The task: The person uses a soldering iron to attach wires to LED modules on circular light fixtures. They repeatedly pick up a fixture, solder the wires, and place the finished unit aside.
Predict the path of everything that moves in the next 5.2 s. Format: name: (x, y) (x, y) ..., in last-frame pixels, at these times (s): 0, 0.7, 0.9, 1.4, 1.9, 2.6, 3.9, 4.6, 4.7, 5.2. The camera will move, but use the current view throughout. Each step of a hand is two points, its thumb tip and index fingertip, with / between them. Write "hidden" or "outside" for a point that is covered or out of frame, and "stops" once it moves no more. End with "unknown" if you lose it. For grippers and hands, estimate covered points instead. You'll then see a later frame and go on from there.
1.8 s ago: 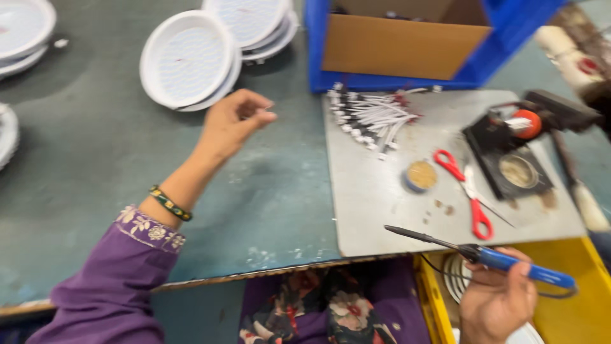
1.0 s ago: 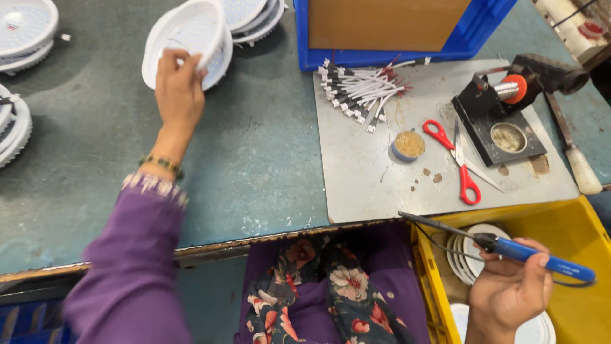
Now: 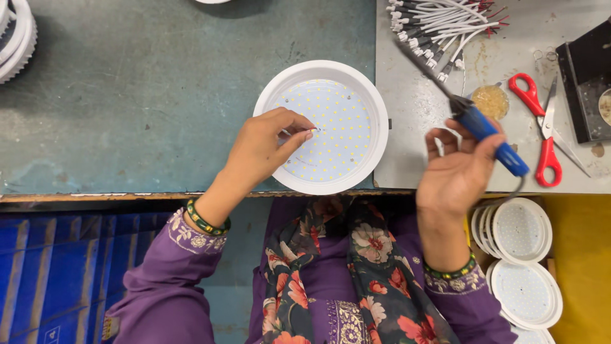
blue soldering iron: (468, 115) (416, 107) (418, 116) (426, 127) (408, 110) (414, 109) (436, 121) (514, 153) (514, 157) (452, 183)
round white LED light fixture: (321, 127) (316, 114) (320, 112) (330, 123) (326, 111) (327, 118) (319, 130) stops
left hand: (309, 134)/(308, 126) (308, 136)/(306, 129) (304, 136)/(301, 130) (298, 138)/(293, 131) (312, 132)/(307, 122) (319, 131)/(314, 126) (317, 139)/(318, 134) (319, 141)/(318, 134) stops
right hand: (506, 141)/(488, 116) (455, 119)/(436, 101) (456, 129)/(436, 114) (463, 140)/(440, 132) (452, 117)/(431, 103) (460, 114)/(434, 95) (471, 134)/(440, 124) (553, 174)/(509, 165) (554, 179)/(510, 169) (495, 199)/(496, 179)

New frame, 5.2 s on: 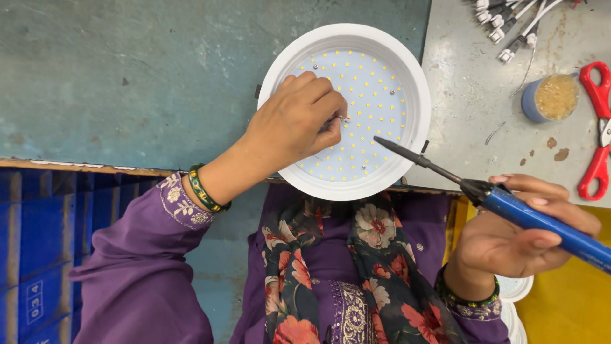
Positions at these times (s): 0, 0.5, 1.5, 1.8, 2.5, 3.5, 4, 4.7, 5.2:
blue soldering iron: (495, 199) (444, 179) (437, 176) (435, 174) (440, 173) (434, 173) (439, 177) outside (595, 261)
round white LED light fixture: (344, 112) (343, 111) (343, 111) (342, 110) (343, 112) (342, 112) (345, 113) (357, 109) (357, 109)
left hand: (333, 120)/(336, 114) (333, 125)/(334, 112) (332, 124)/(334, 111) (332, 124)/(335, 111) (335, 124)/(333, 113) (334, 126)/(334, 114) (336, 127)/(334, 116) (381, 174)/(409, 98) (380, 251)/(396, 212)
right hand: (550, 237)/(547, 203) (469, 214)/(482, 180) (462, 211)/(477, 177) (461, 207)/(478, 174) (467, 208)/(481, 174) (462, 207)/(478, 172) (469, 214)/(486, 179) outside outside

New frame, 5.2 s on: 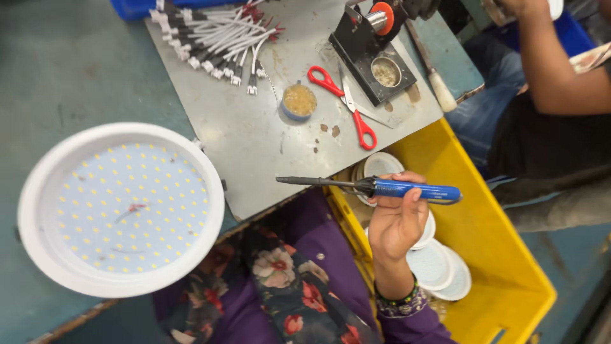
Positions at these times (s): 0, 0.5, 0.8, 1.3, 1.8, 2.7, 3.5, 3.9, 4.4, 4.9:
blue soldering iron: (380, 187) (395, 172) (357, 168) (341, 159) (333, 158) (292, 140) (316, 148) (321, 143) (318, 157) (310, 145)
round white LED light fixture: (121, 209) (121, 209) (121, 209) (156, 212) (122, 204) (130, 225) (139, 207) (102, 197) (137, 208) (159, 198)
left hand: (241, 293)/(245, 252) outside (126, 283)/(112, 276) (220, 265)/(216, 238) (101, 232)/(85, 208) (125, 218)/(115, 219) (146, 200)/(130, 200) (124, 199)/(104, 200) (133, 209)/(116, 201) (151, 206)/(147, 202)
right hand: (421, 192)/(402, 177) (427, 184)/(407, 169) (394, 188)/(380, 168) (377, 169)/(363, 152) (363, 165)/(349, 151) (321, 151)/(311, 134) (341, 161)/(327, 142) (346, 153)/(330, 137) (342, 177)/(332, 154) (342, 160)/(330, 144)

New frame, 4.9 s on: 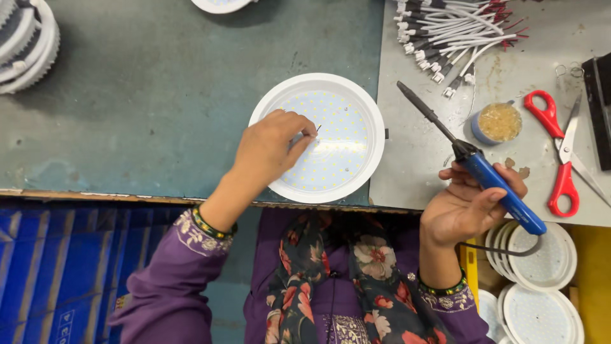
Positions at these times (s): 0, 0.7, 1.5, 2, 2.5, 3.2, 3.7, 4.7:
blue soldering iron: (475, 162) (469, 169) (470, 177) (466, 174) (433, 189) (409, 185) (396, 184) (388, 185)
round white LED light fixture: (316, 138) (309, 143) (300, 160) (301, 159) (302, 152) stops
left hand: (307, 141)/(307, 136) (312, 150)/(307, 143) (297, 163)/(297, 159) (296, 159)/(294, 152) (293, 157)/(292, 156) (294, 154)/(291, 152) (294, 156)/(290, 155) (293, 160)/(291, 155)
right hand: (506, 195)/(498, 173) (502, 201)/(496, 177) (500, 211)/(493, 183) (499, 211)/(495, 176) (464, 206)/(449, 187) (436, 201)/(434, 187) (418, 199)/(419, 182) (407, 204)/(415, 183)

